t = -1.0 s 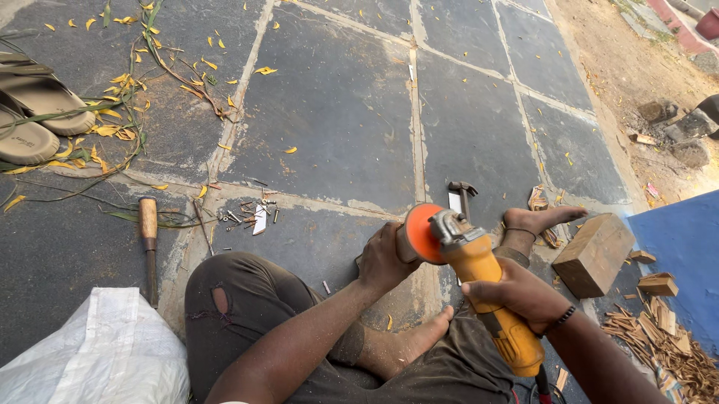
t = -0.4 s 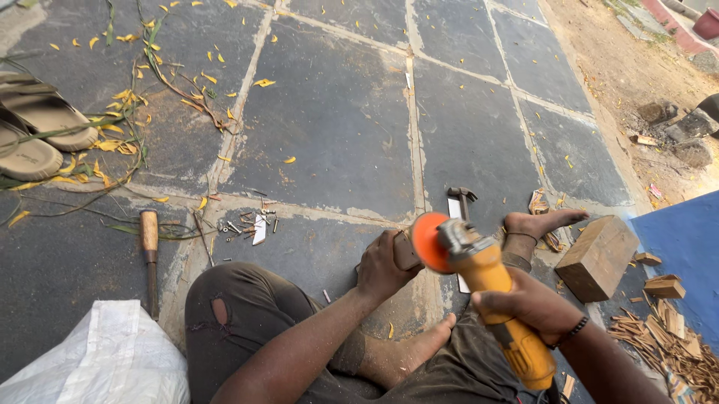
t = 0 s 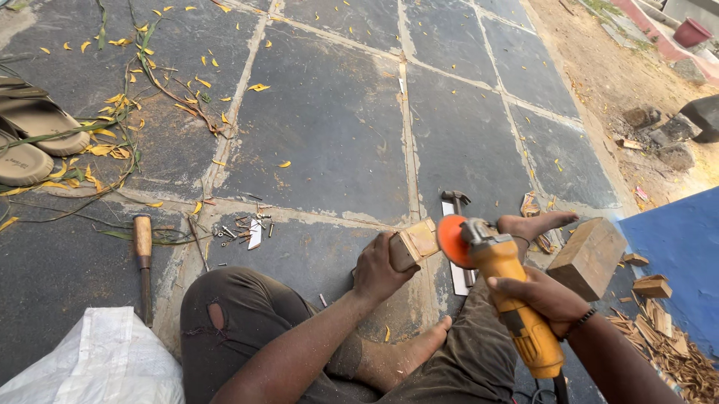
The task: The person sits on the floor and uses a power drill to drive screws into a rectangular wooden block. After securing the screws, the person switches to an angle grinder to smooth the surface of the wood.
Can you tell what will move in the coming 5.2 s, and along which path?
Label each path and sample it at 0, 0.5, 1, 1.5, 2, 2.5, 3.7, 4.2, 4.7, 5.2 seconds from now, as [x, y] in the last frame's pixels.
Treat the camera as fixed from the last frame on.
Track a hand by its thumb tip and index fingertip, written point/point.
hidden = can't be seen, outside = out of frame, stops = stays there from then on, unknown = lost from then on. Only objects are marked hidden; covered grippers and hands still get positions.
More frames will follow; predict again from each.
yellow angle grinder: [509, 287] [490, 302] [495, 309] [442, 304] [449, 308] [451, 318] [447, 312] [459, 315] [453, 312] [451, 312]
reddish rectangular wooden block: [409, 248] [405, 246] [407, 245] [375, 244] [359, 225] [351, 228] [357, 219] [353, 237] [349, 243] [349, 243]
left hand: [419, 268]/[395, 236] [418, 265]/[392, 233] [410, 265]/[405, 229] [377, 234]/[373, 220] [367, 187]/[352, 157] [357, 183]/[330, 159] [361, 243]/[358, 210] [352, 295]/[355, 291] outside/[415, 370] [425, 392]/[424, 370]
right hand: [493, 283]/[494, 285] [478, 311]/[478, 299] [489, 309]/[478, 302] [450, 308]/[425, 294] [476, 298]/[455, 274] [461, 325]/[434, 307] [456, 319]/[430, 301] [470, 325]/[442, 303] [467, 323]/[440, 300] [462, 320]/[435, 299]

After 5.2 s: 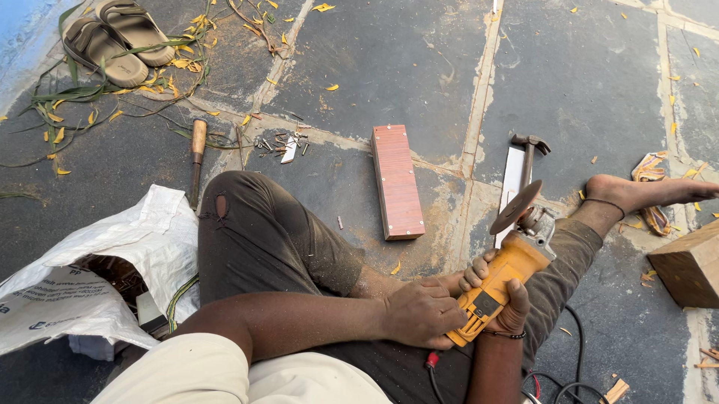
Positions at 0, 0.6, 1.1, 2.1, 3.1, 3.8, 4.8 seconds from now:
yellow angle grinder: [504, 273] [504, 275] [503, 281] [489, 271] [490, 267] [492, 269] [525, 280]
reddish rectangular wooden block: [397, 182] [397, 182] [397, 185] [398, 181] [397, 188] [409, 191] [425, 206]
left hand: [453, 345]/[455, 322] [430, 320]/[442, 296] [405, 224]/[423, 218] [393, 211]/[383, 161] [371, 182]/[366, 168] [385, 223]/[374, 178] [479, 337]/[480, 291]
right hand: [515, 283]/[490, 256] [514, 286]/[489, 259] [516, 292]/[490, 265] [502, 281]/[477, 257] [500, 276]/[475, 253] [502, 277]/[478, 252] [534, 285]/[515, 263]

